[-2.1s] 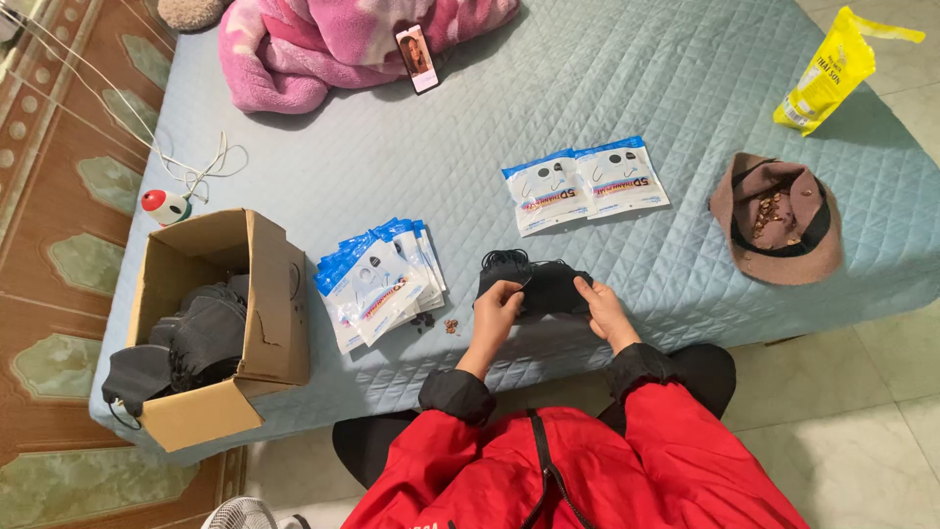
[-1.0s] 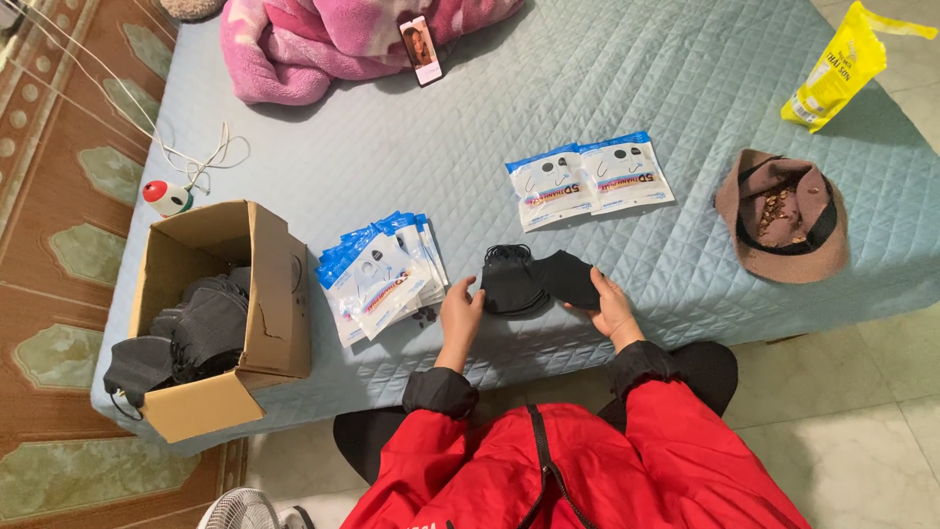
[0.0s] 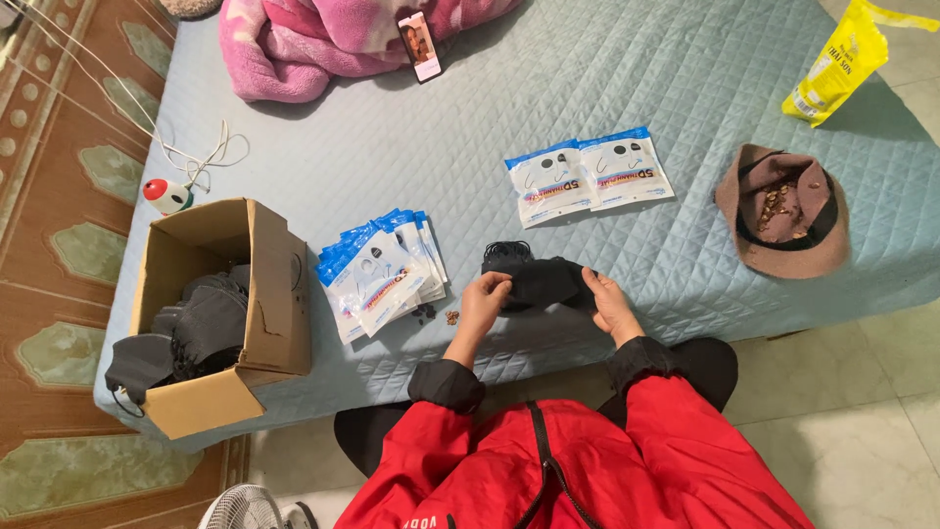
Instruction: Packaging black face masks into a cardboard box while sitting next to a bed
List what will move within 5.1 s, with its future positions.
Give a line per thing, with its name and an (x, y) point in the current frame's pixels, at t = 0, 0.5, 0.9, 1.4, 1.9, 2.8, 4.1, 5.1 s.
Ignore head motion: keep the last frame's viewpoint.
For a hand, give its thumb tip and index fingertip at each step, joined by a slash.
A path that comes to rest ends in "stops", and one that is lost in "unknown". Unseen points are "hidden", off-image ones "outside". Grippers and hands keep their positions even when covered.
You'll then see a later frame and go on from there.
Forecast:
small stack of black face masks: (507, 264) (507, 264) (507, 264) (504, 281) (505, 284) (390, 364) (288, 437) (398, 416)
black face mask: (570, 284) (577, 271) (527, 270) hidden hidden hidden hidden hidden
white and blue mask pouch: (380, 281) (380, 281) (380, 281) (380, 281) (380, 281) (380, 281) (389, 266) (517, 296)
left hand: (510, 285)/(512, 278) (477, 290)/(479, 282) (469, 273)/(476, 275) (500, 295)/(485, 283) (512, 302)/(497, 285) (485, 348)/(464, 305) (423, 398)/(411, 384) (493, 353)/(479, 313)
right hand: (584, 265)/(575, 270) (594, 259)/(587, 264) (541, 252)/(542, 253) (523, 295)/(545, 267) (526, 297)/(550, 256) (483, 336)/(485, 330) (429, 266)/(423, 266) (518, 321)/(520, 326)

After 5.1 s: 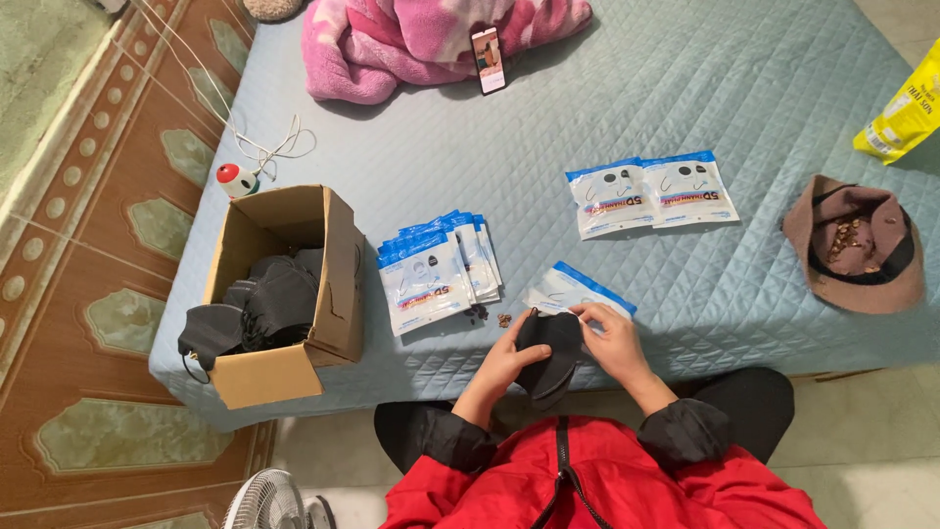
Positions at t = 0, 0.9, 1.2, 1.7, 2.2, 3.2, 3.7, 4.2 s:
small stack of black face masks: (549, 353) (551, 368) (549, 376) hidden hidden hidden hidden hidden
white and blue mask pouch: (580, 295) (578, 301) (573, 309) (550, 319) (544, 315) (554, 316) (545, 284) (552, 215)
left hand: (553, 349)/(538, 310) (541, 317)/(523, 311) (541, 329)/(550, 326) (559, 343)/(550, 319) (553, 332)/(551, 307) (531, 340)/(529, 333) (522, 307)/(521, 301) (538, 234)/(533, 227)
right hand: (577, 321)/(579, 326) (549, 336)/(558, 344) (543, 346)/(553, 353) (535, 360)/(545, 368) (575, 325)/(587, 302) (568, 344)/(571, 331) (618, 285)/(623, 270) (615, 284)/(619, 263)

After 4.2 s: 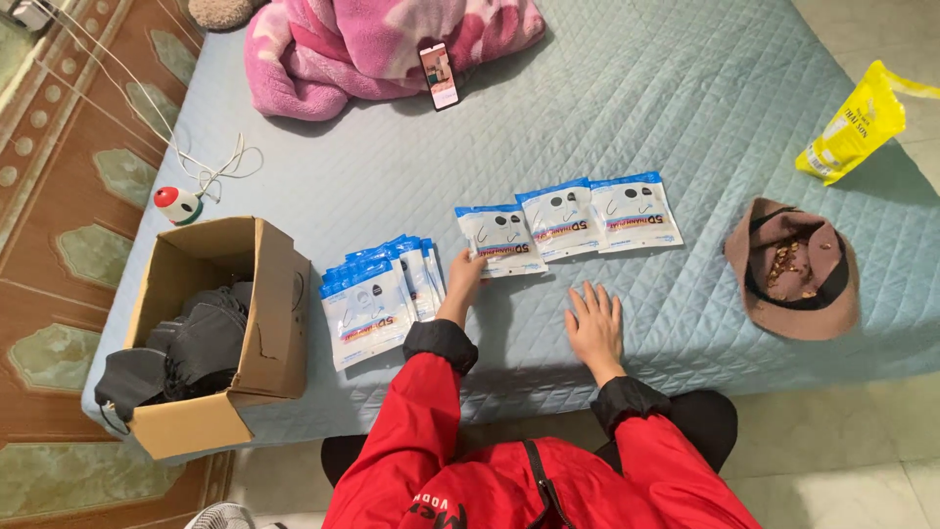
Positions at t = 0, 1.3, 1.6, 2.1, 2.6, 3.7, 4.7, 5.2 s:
left hand: (487, 259)/(483, 251) (464, 304)/(461, 285) outside outside outside (351, 351)/(347, 342) (239, 323)/(218, 309) (224, 338)/(205, 308)

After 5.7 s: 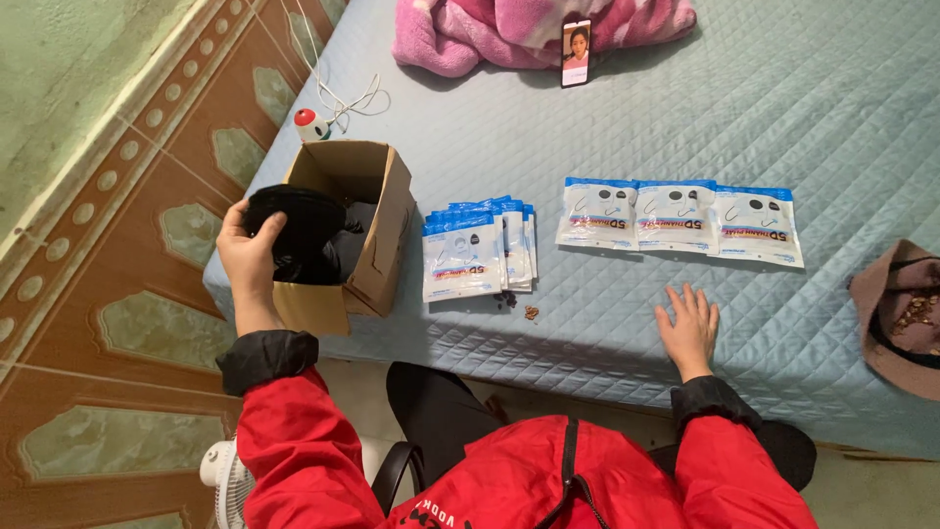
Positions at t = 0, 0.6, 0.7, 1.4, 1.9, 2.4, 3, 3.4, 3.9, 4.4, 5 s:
thick stack of black face masks: (297, 225) (494, 273) (546, 298) (588, 344) (591, 336) (645, 347) (650, 342) (670, 306) (669, 307) (697, 302) (678, 305)
black face mask: hidden hidden hidden hidden hidden hidden hidden hidden hidden (686, 293) (664, 316)
left hand: (283, 216)/(258, 199) (474, 270)/(450, 240) (525, 297)/(506, 268) (593, 359)/(591, 313) (580, 330)/(564, 306) (610, 343)/(598, 325) (620, 343)/(599, 314) (638, 319)/(617, 288) (631, 307)/(626, 289) (593, 287)/(591, 282) (583, 307)/(575, 295)
right hand: (656, 307)/(667, 287) (551, 325)/(563, 265) (551, 327)/(560, 287) (572, 363)/(583, 359) (622, 334)/(654, 297) (697, 333)/(635, 334) (684, 333)/(643, 334) (681, 305)/(664, 302) (676, 313)/(664, 302) (702, 305)/(689, 297) (689, 305)/(672, 303)

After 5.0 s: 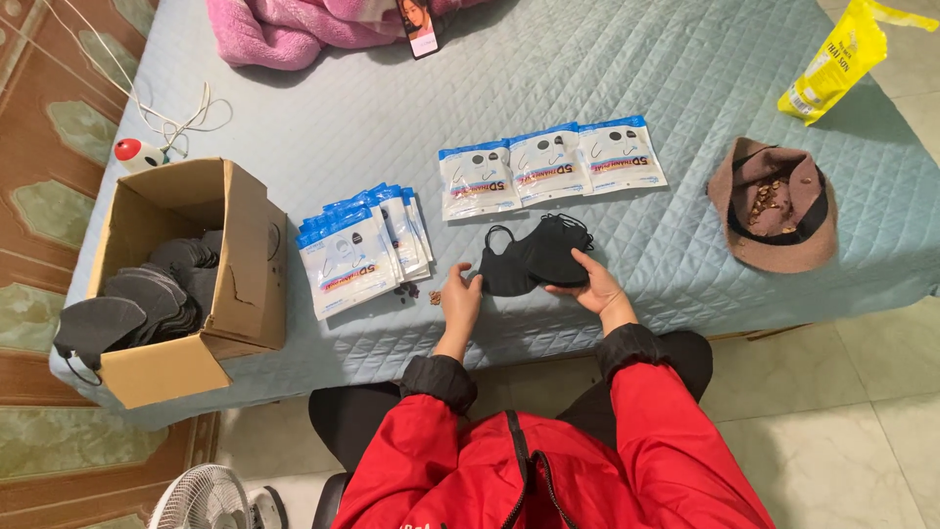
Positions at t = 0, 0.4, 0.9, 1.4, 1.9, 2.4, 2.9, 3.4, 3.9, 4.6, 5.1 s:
black face mask: hidden hidden hidden (517, 252) (502, 267) (504, 267) (504, 267) (504, 267) (504, 267) (504, 267) hidden
left hand: (479, 277)/(470, 267) (517, 269)/(500, 247) (518, 274)/(514, 259) (485, 260)/(483, 255) (477, 276)/(478, 269) (475, 274)/(473, 267) (480, 271)/(478, 262) (512, 270)/(495, 247) (511, 268)/(507, 264) (474, 268)/(472, 260) (475, 276)/(474, 269)
right hand: (570, 248)/(556, 250) (562, 257)/(552, 258) (559, 259)/(551, 256) (565, 260)/(560, 253) (574, 255)/(572, 247) (573, 253)/(566, 253) (561, 261)/(557, 255) (556, 265)/(553, 255) (551, 269)/(549, 260) (578, 251)/(577, 245) (575, 253)/(574, 247)

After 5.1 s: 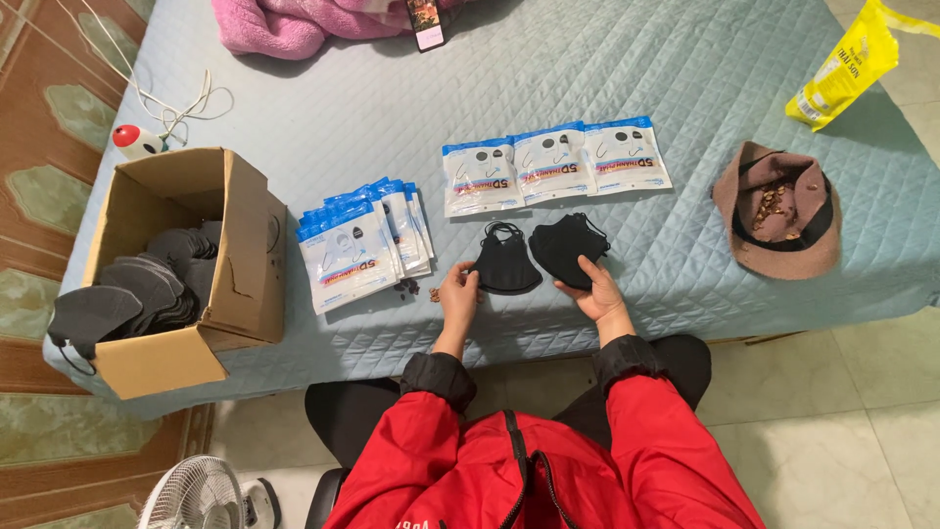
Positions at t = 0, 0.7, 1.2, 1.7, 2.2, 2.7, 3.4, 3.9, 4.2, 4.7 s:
thick stack of black face masks: (567, 250) (551, 257) (546, 259) (552, 259) (568, 247) (567, 249) (566, 250) stops
black face mask: hidden hidden hidden (525, 269) (501, 247) (506, 262) stops
left hand: (475, 273)/(475, 265) (513, 267)/(500, 243) (517, 270)/(509, 256) (504, 269)/(503, 264) (469, 264)/(467, 261) (471, 271)/(470, 268) (474, 270)/(469, 261) (475, 277)/(477, 271) (415, 283)/(417, 279) (414, 298)/(403, 286)
right hand: (577, 253)/(577, 246) (560, 259)/(554, 256) (553, 262)/(548, 258) (557, 259)/(553, 255) (579, 249)/(576, 249) (577, 251)/(575, 250) (574, 252)/(569, 251) (570, 253)/(567, 251) stops

